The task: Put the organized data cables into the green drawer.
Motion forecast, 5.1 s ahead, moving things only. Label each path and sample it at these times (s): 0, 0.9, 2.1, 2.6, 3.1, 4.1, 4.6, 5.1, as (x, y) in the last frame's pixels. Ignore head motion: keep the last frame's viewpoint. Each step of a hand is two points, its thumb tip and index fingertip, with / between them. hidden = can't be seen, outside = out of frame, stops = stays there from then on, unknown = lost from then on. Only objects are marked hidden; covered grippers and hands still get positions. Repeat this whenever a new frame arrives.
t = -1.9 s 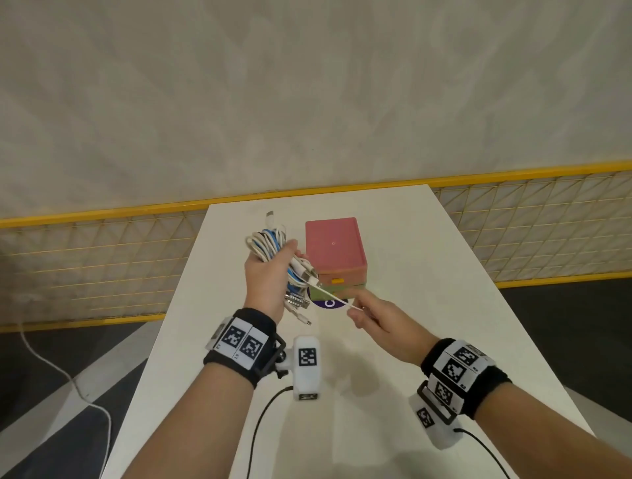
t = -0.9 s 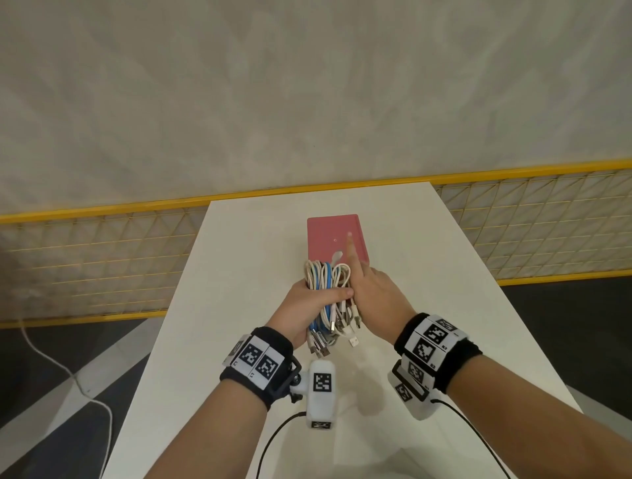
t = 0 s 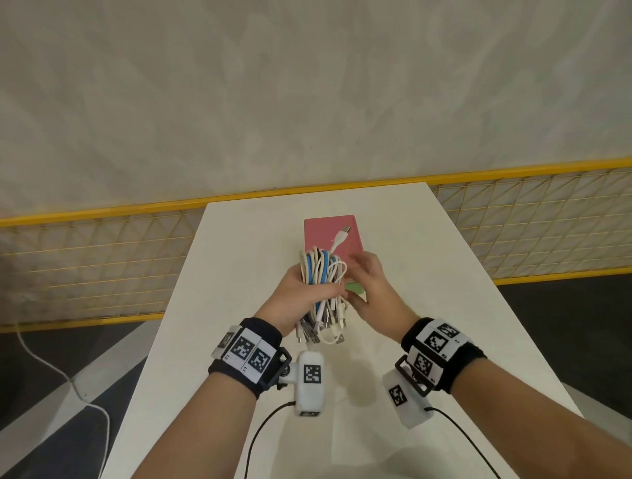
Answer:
bundle of white and blue data cables: (323, 289) (322, 285) (318, 286) (317, 286) (332, 296) (345, 292) (346, 293) (342, 299)
green drawer with yellow handle: (354, 287) hidden (345, 284) (339, 306) (346, 316) (339, 309) stops
left hand: (344, 289)/(342, 277) (341, 273)/(326, 262) (304, 297)/(316, 254) (308, 301)/(316, 256) (337, 312)/(333, 293) (350, 311)/(335, 300) (345, 303)/(331, 294) (344, 312)/(326, 286)
right hand: (346, 291)/(337, 269) (346, 272)/(331, 266) (338, 291)/(351, 286) (359, 314)/(375, 307) (369, 321)/(365, 298) (361, 325)/(351, 287) (360, 324)/(345, 284) (360, 315)/(351, 292)

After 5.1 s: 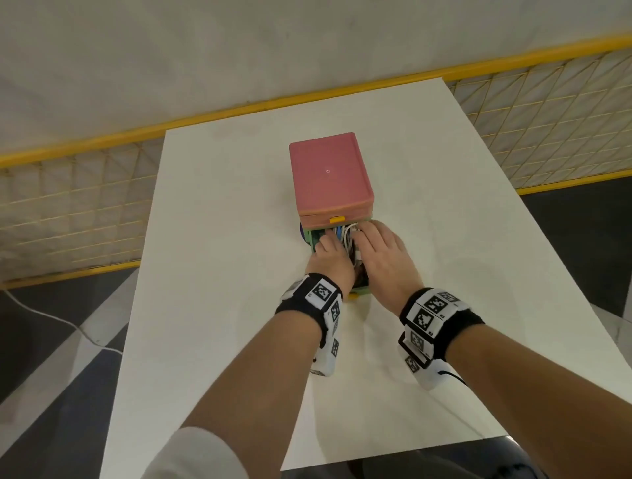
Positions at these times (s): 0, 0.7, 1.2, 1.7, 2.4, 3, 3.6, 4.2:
bundle of white and blue data cables: (345, 244) (342, 243) (340, 242) (339, 248) (340, 242) (337, 241) (338, 238) (340, 231)
green drawer with yellow handle: (342, 260) (342, 260) (342, 260) (342, 260) (341, 255) (338, 253) (339, 248) (339, 237)
left hand: (348, 258)/(324, 228) (348, 262)/(338, 235) (338, 281)/(336, 259) (313, 294)/(325, 279) (339, 247)/(279, 228) (333, 253)/(306, 245) (334, 239)/(308, 234) (304, 220)/(317, 178)
right hand: (369, 262)/(356, 236) (371, 267)/(346, 232) (360, 272)/(348, 241) (366, 270)/(344, 243) (369, 265)/(343, 238) (355, 264)/(344, 243) (366, 256)/(343, 232) (363, 255)/(348, 249)

